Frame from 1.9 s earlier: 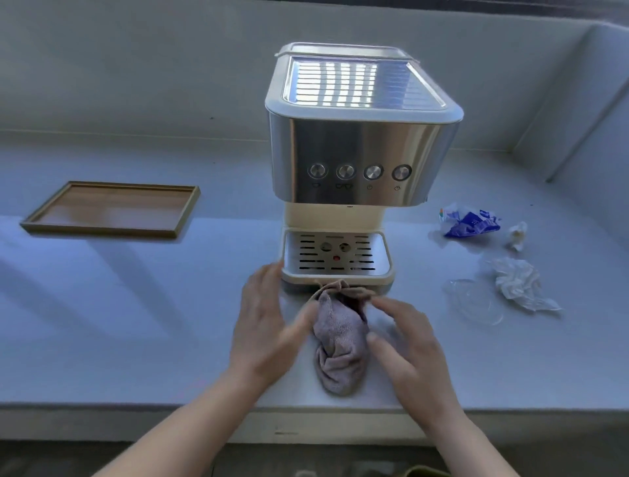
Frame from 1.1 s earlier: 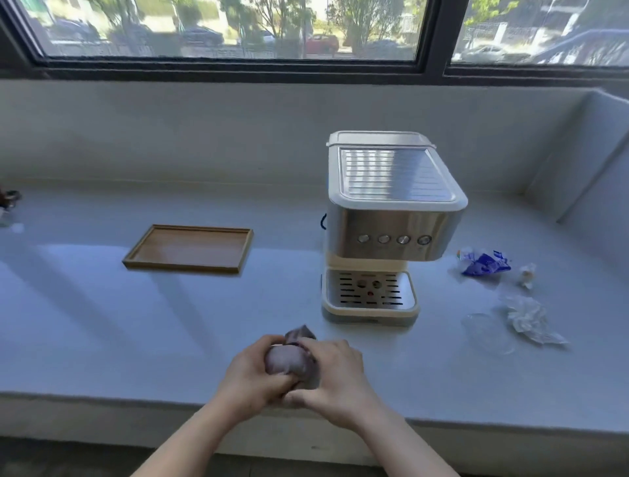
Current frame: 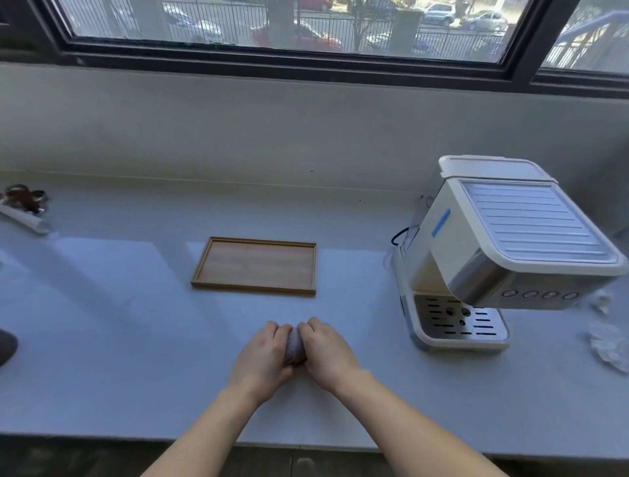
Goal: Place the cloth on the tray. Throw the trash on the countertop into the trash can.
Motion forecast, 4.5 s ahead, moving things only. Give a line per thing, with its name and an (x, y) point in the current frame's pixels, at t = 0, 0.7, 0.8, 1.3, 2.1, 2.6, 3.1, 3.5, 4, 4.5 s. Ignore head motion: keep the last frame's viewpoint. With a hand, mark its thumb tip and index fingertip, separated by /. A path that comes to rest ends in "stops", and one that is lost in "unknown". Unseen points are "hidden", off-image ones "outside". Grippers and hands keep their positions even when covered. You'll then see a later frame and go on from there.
clear plastic lid: (576, 360) (576, 360) (576, 360) (576, 360) (576, 360) (576, 360) (576, 360) (580, 360) (610, 380) outside
large crumpled white tissue: (610, 349) (610, 349) (610, 349) (610, 349) (610, 349) (610, 349) (606, 347) (584, 346) outside outside
left hand: (298, 360)/(292, 335) (302, 358)/(293, 325) (303, 354)/(295, 319) (338, 347)/(336, 308) (570, 420)/(564, 369) outside/(620, 387) (611, 379)/(582, 330) (589, 375)/(568, 337) (618, 400)/(590, 343) outside
right hand: (311, 350)/(305, 338) (307, 362)/(304, 333) (315, 361)/(311, 329) (371, 364)/(377, 322) outside/(628, 400) outside outside (615, 356)/(600, 340) outside outside

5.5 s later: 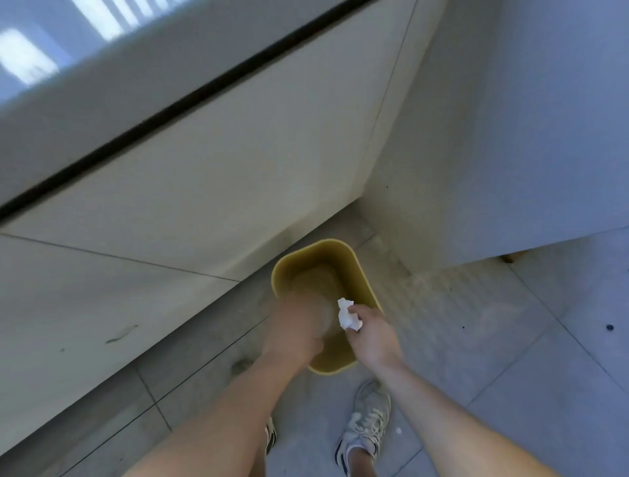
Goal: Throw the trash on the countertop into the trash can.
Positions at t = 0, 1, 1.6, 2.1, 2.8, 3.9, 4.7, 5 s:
large crumpled white tissue: (348, 315) (331, 320) stops
left hand: (320, 341)/(308, 291) (327, 331)/(310, 261) (236, 366)/(125, 76) unknown
right hand: (350, 326)/(349, 307) (357, 316)/(360, 287) (420, 271)/(403, 166) unknown

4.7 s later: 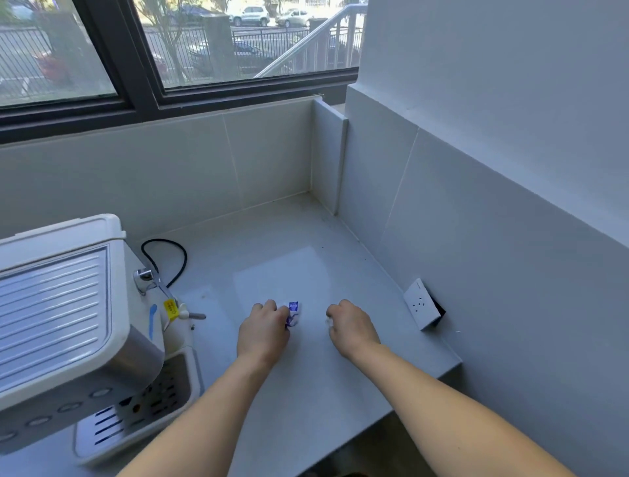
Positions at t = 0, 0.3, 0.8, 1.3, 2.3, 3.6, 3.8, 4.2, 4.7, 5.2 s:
blue and white wrapper: (291, 314) (307, 338) (343, 373) (356, 423) outside outside stops
small white paper wad: (329, 321) (358, 354) (412, 416) outside outside hidden hidden hidden outside outside
left hand: (275, 321)/(281, 319) (292, 356)/(297, 353) (332, 411)/(339, 407) outside/(347, 474) outside outside outside outside outside outside
right hand: (338, 318)/(336, 318) (365, 351)/(362, 348) (420, 416)/(414, 410) outside outside outside outside outside outside outside

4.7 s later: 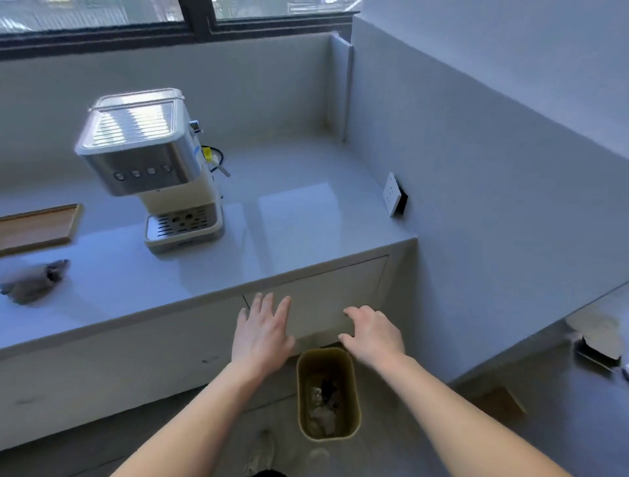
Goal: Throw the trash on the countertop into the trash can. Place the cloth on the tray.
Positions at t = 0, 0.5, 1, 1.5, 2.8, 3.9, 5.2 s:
gray cloth: (33, 281) (33, 281) (33, 281) (33, 281) (30, 277) outside (12, 220)
left hand: (287, 331)/(285, 292) (217, 329)/(210, 291) (82, 342)/(75, 301) outside (23, 287)/(25, 275) outside (11, 228)/(20, 210)
right hand: (339, 331)/(344, 309) (280, 325)/(284, 298) (153, 322)/(162, 300) (69, 313)/(76, 292) (39, 283)/(45, 269) outside/(5, 213) (7, 228)/(20, 214)

